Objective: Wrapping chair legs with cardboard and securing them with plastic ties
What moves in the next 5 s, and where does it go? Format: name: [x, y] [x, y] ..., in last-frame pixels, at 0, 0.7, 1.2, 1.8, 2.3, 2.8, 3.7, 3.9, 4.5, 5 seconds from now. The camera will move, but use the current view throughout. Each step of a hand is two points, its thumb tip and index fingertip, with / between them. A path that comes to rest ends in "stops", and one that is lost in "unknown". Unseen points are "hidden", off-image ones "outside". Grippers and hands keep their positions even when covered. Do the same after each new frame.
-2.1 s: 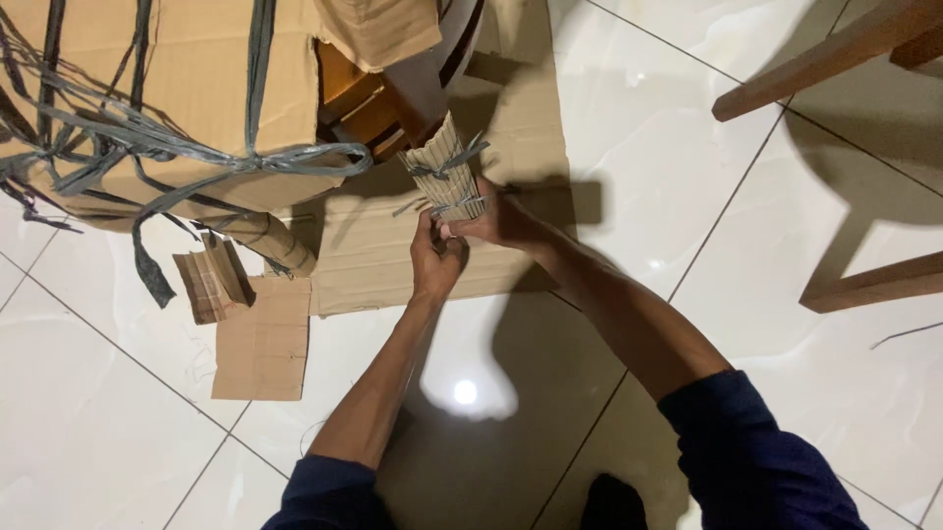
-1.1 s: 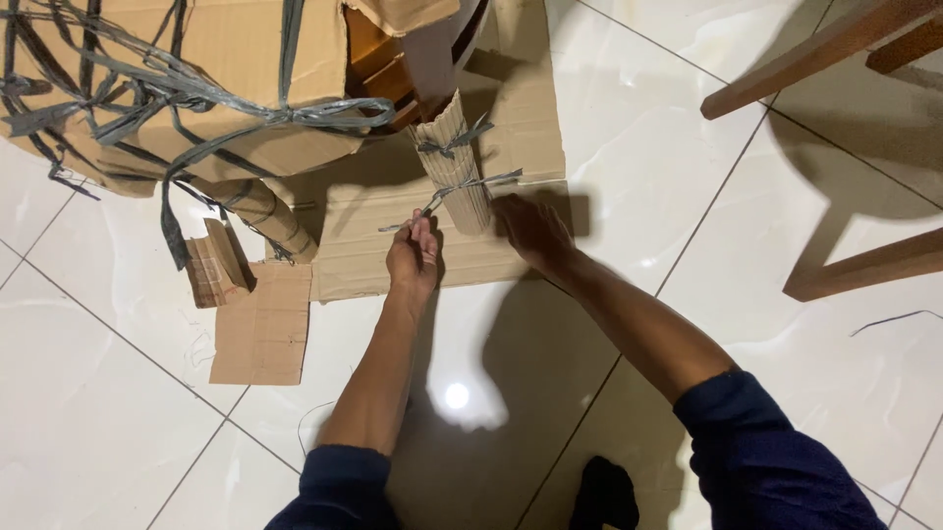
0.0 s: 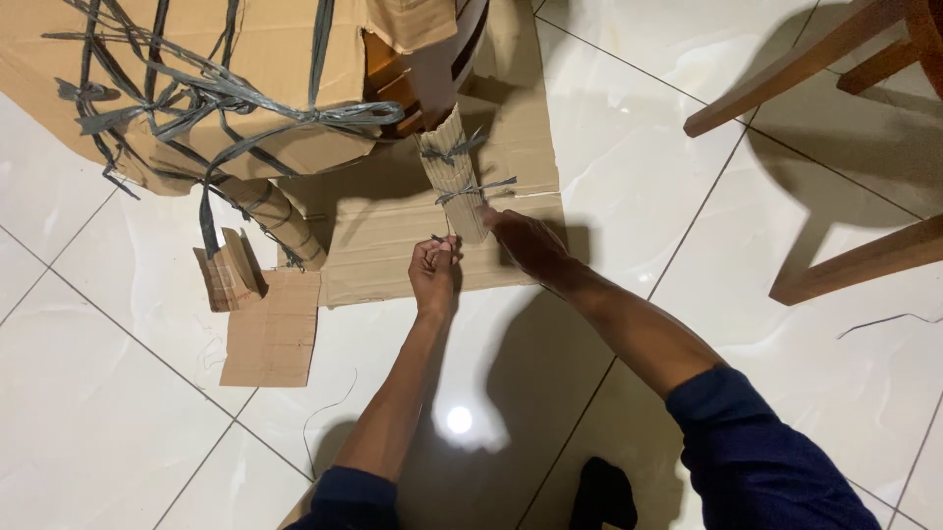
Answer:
short gray plastic tie: [448, 236] [460, 240] [465, 239] [468, 241] [469, 234] [476, 235] [472, 225] [480, 223] [491, 219] [482, 226]
left hand: [449, 241]/[443, 241] [434, 249]/[431, 247] [482, 254]/[484, 250] [460, 248]/[466, 234] [461, 240]/[467, 244] [476, 231]/[478, 237] [443, 235]/[443, 237] [446, 233]/[445, 236] [484, 226]/[477, 232] [473, 228]/[470, 234]
right hand: [492, 220]/[484, 226] [481, 236]/[484, 238] [474, 237]/[478, 239] [471, 244]/[472, 243] [482, 243]/[485, 245] [481, 236]/[485, 237] [512, 189]/[505, 205] [503, 193]/[505, 202] [506, 197]/[504, 209] [492, 218]/[493, 214]

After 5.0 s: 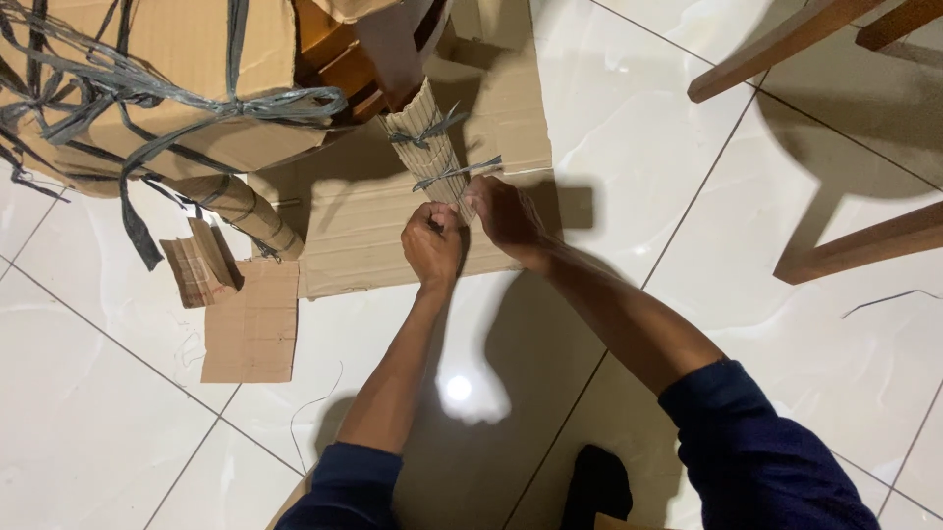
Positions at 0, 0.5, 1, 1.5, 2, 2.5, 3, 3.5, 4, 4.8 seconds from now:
left hand: [450, 211]/[448, 217] [449, 202]/[448, 203] [447, 204]/[454, 209] [456, 206]/[459, 204] [460, 207]/[459, 203] [457, 207]/[455, 201] [457, 210]/[456, 203] [449, 209]/[452, 206] [425, 216]/[423, 202] [287, 287]/[282, 276]
right hand: [470, 199]/[470, 195] [458, 214]/[454, 221] [462, 226]/[458, 230] [464, 226]/[463, 231] [467, 211]/[462, 217] [461, 202]/[458, 211] [464, 196]/[464, 205] [468, 196]/[470, 205] [540, 181]/[542, 181] [562, 184]/[562, 188]

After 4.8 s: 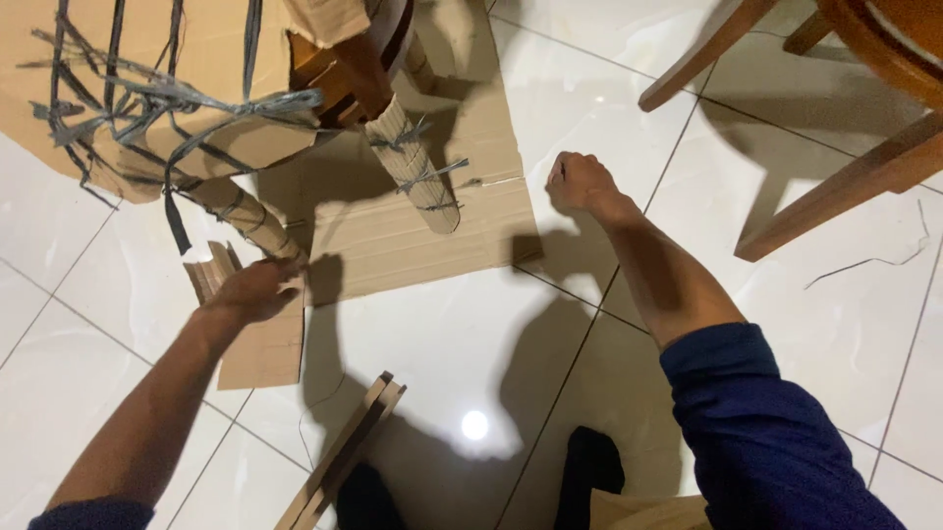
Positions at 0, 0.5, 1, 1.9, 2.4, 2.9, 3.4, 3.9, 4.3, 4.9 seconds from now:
wooden chair wrapped in cardboard: [214, 81] [214, 81] [201, 64] [202, 78] [207, 85] [218, 102] [218, 102] [218, 102] [237, 105] [259, 107]
left hand: [298, 288]/[295, 279] [225, 241]/[187, 213] [226, 219]/[190, 194] [233, 220]/[199, 194] [237, 222]/[201, 198] [187, 231]/[177, 202] [56, 83]/outside outside outside [43, 133]/[18, 92]
right hand: [556, 180]/[556, 184] [563, 172]/[564, 176] [565, 171]/[564, 173] [562, 173]/[565, 177] [565, 176]/[567, 183] [569, 186]/[573, 187] [572, 193]/[575, 194] [574, 193]/[580, 196] stops

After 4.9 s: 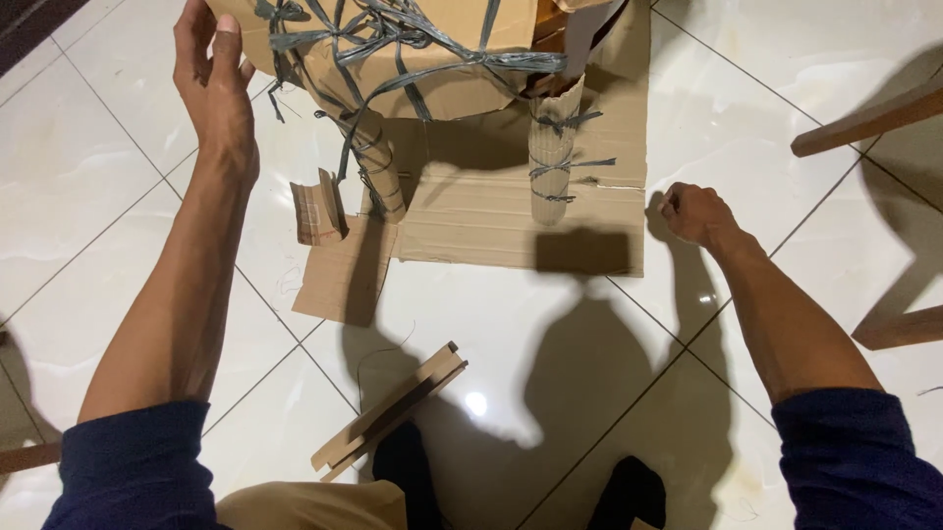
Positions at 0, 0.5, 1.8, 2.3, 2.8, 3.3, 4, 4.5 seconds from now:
wooden chair wrapped in cardboard: [439, 52] [432, 51] [415, 81] stops
flat cardboard piece: [345, 272] [345, 272] [345, 272] [345, 272] [345, 272] [326, 270] [308, 290] [327, 324]
small curled cardboard piece: [318, 209] [318, 209] [318, 209] [309, 210] [309, 212] [354, 225] [342, 254] [376, 292]
left hand: [230, 35]/outside [244, 36]/[199, 2] [238, 114]/[215, 102] [349, 241]/[352, 235] [344, 251]/[334, 238] [388, 265]/[370, 265] [355, 282]/[347, 281] [378, 331]/[380, 329]
right hand: [667, 212]/[669, 212] [665, 209]/[663, 212] [672, 206]/[675, 203] [667, 209]/[666, 208] [658, 207]/[664, 206] [667, 202]/[669, 199] [668, 194]/[672, 194] [675, 185]/[675, 185]

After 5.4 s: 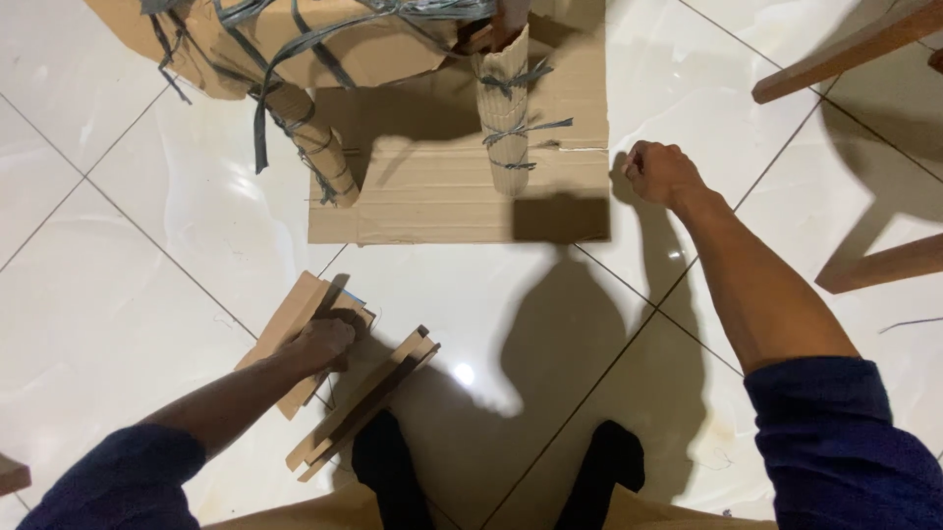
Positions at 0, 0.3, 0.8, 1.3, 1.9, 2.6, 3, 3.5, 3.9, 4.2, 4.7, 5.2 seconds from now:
flat cardboard piece: [287, 336] [294, 340] [319, 355] [319, 355] [319, 355] [319, 355] [319, 355] [319, 355] [319, 355] [311, 360] [334, 373] [494, 277]
small curled cardboard piece: [342, 305] [324, 301] [295, 318] [295, 318] [295, 318] [295, 318] [314, 317] [290, 304] [258, 312] stops
left hand: [348, 351]/[341, 349] [351, 343]/[346, 344] [409, 375]/[395, 351] [402, 367]/[393, 351] [403, 363]/[386, 343] [383, 334]/[380, 328] [321, 291]/[321, 290] [315, 314]/[307, 316] [325, 322]/[317, 319] [330, 349]/[297, 335] [335, 364]/[318, 338] [466, 263]/[466, 248]
right hand: [633, 169]/[633, 170] [631, 168]/[632, 168] [631, 170]/[633, 171] [626, 169]/[627, 172] [624, 167]/[625, 167] [670, 218]/[681, 216] [674, 221]/[686, 214] [664, 223]/[670, 220] [653, 219]/[665, 213] [641, 218]/[647, 211] [627, 224]/[632, 218] [488, 256]/[544, 224]

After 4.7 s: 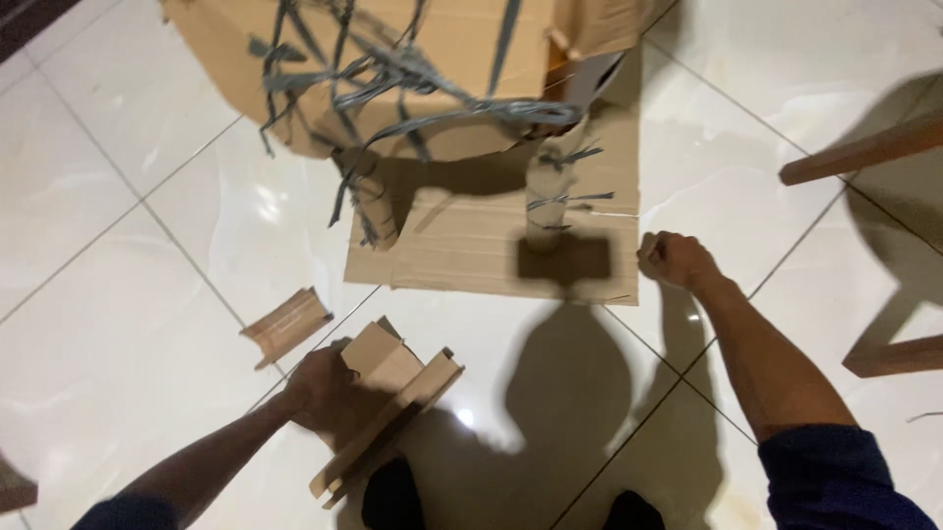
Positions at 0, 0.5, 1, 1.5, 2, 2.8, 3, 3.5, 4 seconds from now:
wooden chair wrapped in cardboard: [427, 66] [427, 66] [427, 66] [415, 52] [391, 46] [380, 17] [391, 37] outside outside
flat cardboard piece: [361, 380] [515, 299] [642, 307] [602, 288] [600, 276] [543, 358] [531, 361] [601, 219] [623, 220]
large cardboard sheet: [501, 191] [501, 191] [501, 191] [501, 191] [501, 191] [506, 214] [514, 230] [531, 215] [531, 215]
left hand: [362, 372]/[348, 347] [490, 284]/[491, 271] [371, 219]/[314, 203] [374, 214]/[315, 193] [347, 195]/[318, 175] [330, 157]/[308, 154] [328, 169]/[313, 173] [500, 308]/[489, 290] [579, 255]/[586, 243]
right hand: [649, 258]/[655, 253] [511, 280]/[567, 253] [654, 269]/[655, 266] [628, 214]/[636, 221] [615, 198]/[627, 202] [580, 313]/[580, 300] [573, 296]/[569, 293] [678, 132]/[665, 157] [739, 112]/[696, 142]

